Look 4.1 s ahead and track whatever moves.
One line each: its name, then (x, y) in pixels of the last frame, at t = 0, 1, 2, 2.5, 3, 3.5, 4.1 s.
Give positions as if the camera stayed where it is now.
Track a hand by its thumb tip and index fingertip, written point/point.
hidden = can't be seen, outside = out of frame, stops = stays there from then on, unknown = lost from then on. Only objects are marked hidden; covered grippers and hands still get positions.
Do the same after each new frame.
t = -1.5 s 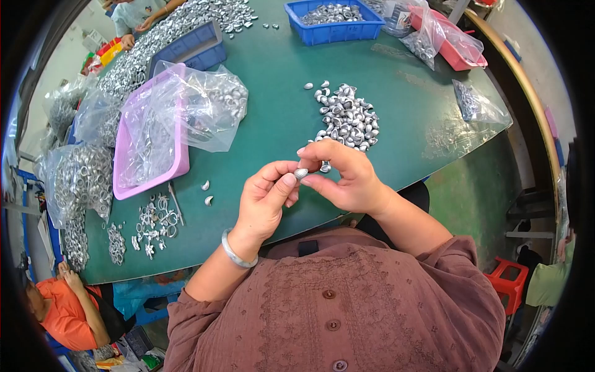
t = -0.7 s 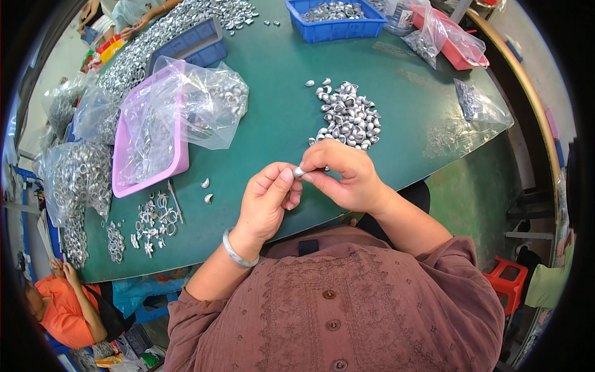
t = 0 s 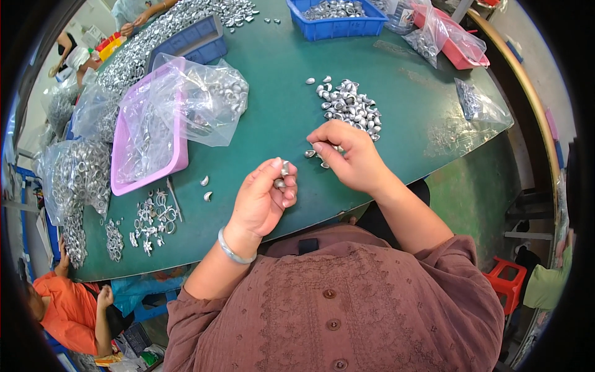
silver teardrop piece: (310, 153) (302, 162) (295, 168) (294, 170) (290, 171) (276, 175) hidden
left hand: (276, 159)/(290, 171) (273, 163)/(289, 163) (283, 171)/(293, 157) (285, 173)/(294, 155) (279, 169)/(295, 157) (265, 166)/(278, 157) (280, 164)/(290, 164)
right hand: (318, 149)/(315, 143) (308, 167)/(308, 157) (308, 172)/(306, 165) (308, 174)/(304, 156) (306, 175)/(303, 156) (325, 140)/(322, 132) (307, 157)/(302, 147)

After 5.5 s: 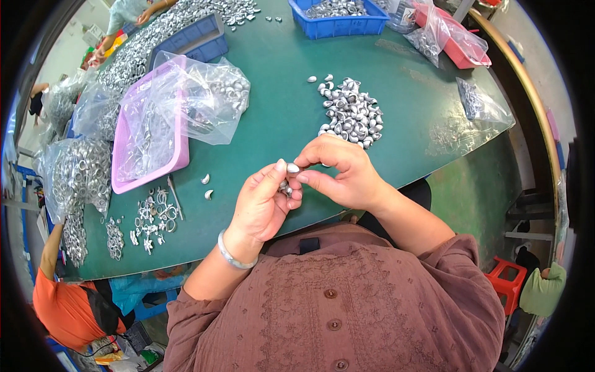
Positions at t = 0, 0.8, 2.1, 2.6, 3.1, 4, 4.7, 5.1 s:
silver teardrop piece: hidden hidden (302, 166) (299, 175) (296, 174) (294, 173) (283, 175) (258, 177)
left hand: (277, 161)/(292, 171) (287, 175)/(294, 155) (287, 170)/(296, 168) (287, 172)/(294, 172) (283, 166)/(294, 173) (285, 173)/(293, 162) (274, 174)/(279, 164) (212, 183)/(210, 175)
right hand: (305, 174)/(303, 166) (307, 177)/(310, 167) (308, 173)/(305, 158) (305, 180)/(305, 168) (301, 180)/(305, 170) (304, 179)/(311, 171) (302, 180)/(305, 172) (322, 152)/(320, 147)

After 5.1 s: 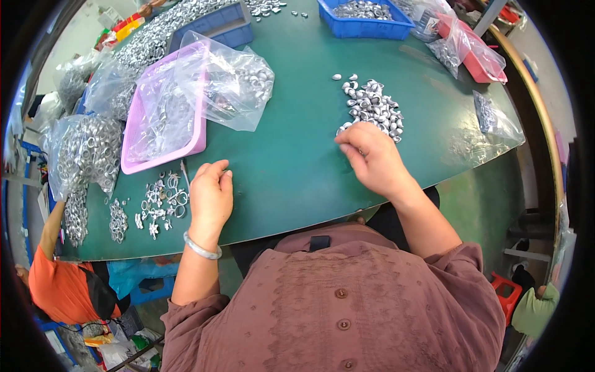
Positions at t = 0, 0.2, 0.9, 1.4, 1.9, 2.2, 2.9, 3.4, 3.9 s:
silver teardrop piece: (278, 169) (265, 169) (227, 171) stops
silver teardrop piece: hidden hidden hidden hidden hidden hidden (337, 145) (329, 143) (325, 150)
left hand: (227, 171)/(226, 163) (231, 167)/(232, 159) (217, 57)/(222, 58) (260, 100)/(255, 77) (325, 143)/(329, 144) (323, 139)/(331, 143) (327, 142)/(332, 144) (321, 143)/(326, 147) (314, 152)/(320, 156)
right hand: (344, 149)/(342, 144) (357, 150)/(353, 145) (360, 149)/(354, 147) (346, 133)/(348, 129) (334, 139)/(334, 137) (335, 144)/(330, 140) (338, 150)/(331, 138) (335, 147)/(329, 139) (330, 155)/(323, 145)

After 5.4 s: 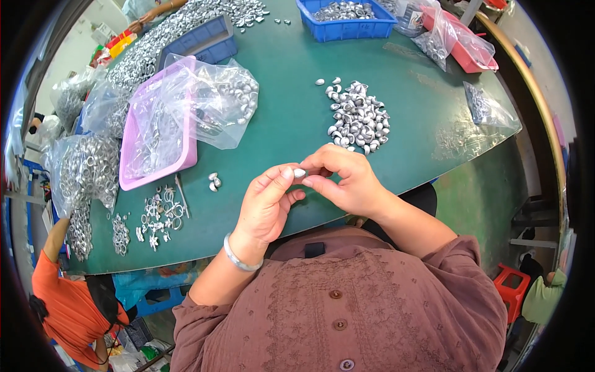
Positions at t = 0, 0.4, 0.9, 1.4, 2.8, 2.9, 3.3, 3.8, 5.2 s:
silver teardrop piece: (299, 173) (302, 174) (300, 175) (282, 182) (284, 190) (284, 192) hidden hidden (289, 192)
silver teardrop piece: hidden hidden hidden hidden (306, 174) (307, 175) (309, 174) (308, 173) (295, 185)
left hand: (286, 170)/(299, 169) (293, 174)/(301, 165) (293, 180)/(298, 162) (276, 168)/(289, 166) (306, 179)/(308, 177) (307, 183)/(307, 177) (306, 184)/(311, 175) (301, 178)/(307, 170) (286, 175)/(297, 171)
right hand: (308, 180)/(306, 170) (311, 178)/(311, 173) (315, 177)/(314, 174) (340, 148)/(337, 147) (315, 172)/(314, 169) (316, 175)/(315, 170) (320, 175)/(320, 171) (320, 180)/(317, 171) (346, 173)/(345, 168)

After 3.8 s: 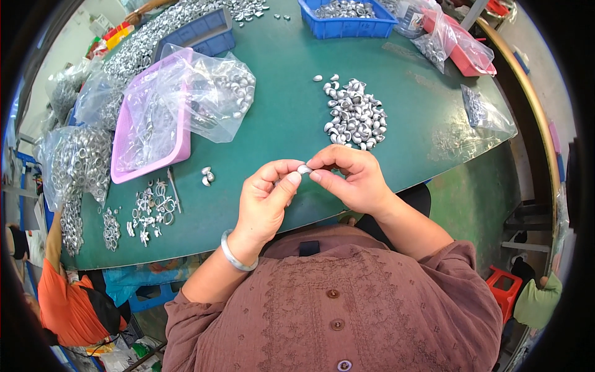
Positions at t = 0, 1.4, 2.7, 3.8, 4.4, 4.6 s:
silver teardrop piece: (304, 169) (290, 181) (290, 185) hidden hidden hidden
silver teardrop piece: hidden (333, 164) (312, 178) hidden (289, 173) (286, 170)
left hand: (297, 174)/(303, 166) (281, 170)/(293, 166) (310, 185)/(310, 173) (310, 189)/(309, 179) (282, 175)/(298, 171) (277, 169)/(298, 171)
right hand: (316, 176)/(313, 167) (342, 170)/(341, 165) (319, 181)/(316, 172) (321, 187)/(315, 173) (324, 177)/(319, 165) (328, 172)/(323, 161)

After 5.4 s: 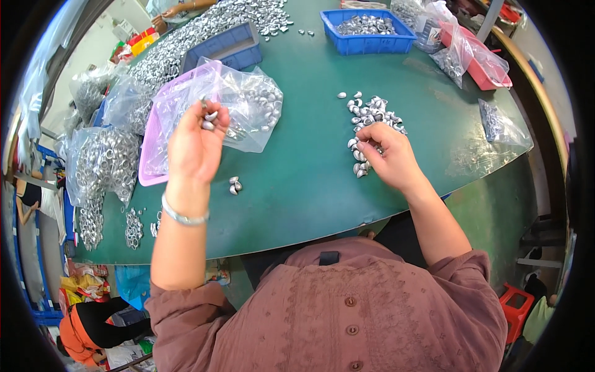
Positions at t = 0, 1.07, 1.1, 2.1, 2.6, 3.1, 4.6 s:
clear plastic bag of silver pieces: (247, 108) (244, 87) (246, 90) (263, 104) stops
silver teardrop piece: hidden hidden hidden (332, 181) (329, 183) (325, 182) (320, 182)
left hand: (198, 102)/(211, 104) (240, 42)/(247, 48) (240, 44)/(247, 48) (324, 177)/(335, 178) (320, 177)/(326, 185) (312, 174)/(321, 188) (315, 184)/(322, 178)
right hand: (363, 145)/(363, 138) (347, 145)/(347, 139) (346, 146)/(346, 140) (337, 188)/(340, 174) (336, 188)/(335, 177) (335, 187)/(329, 180) (365, 162)/(363, 155)

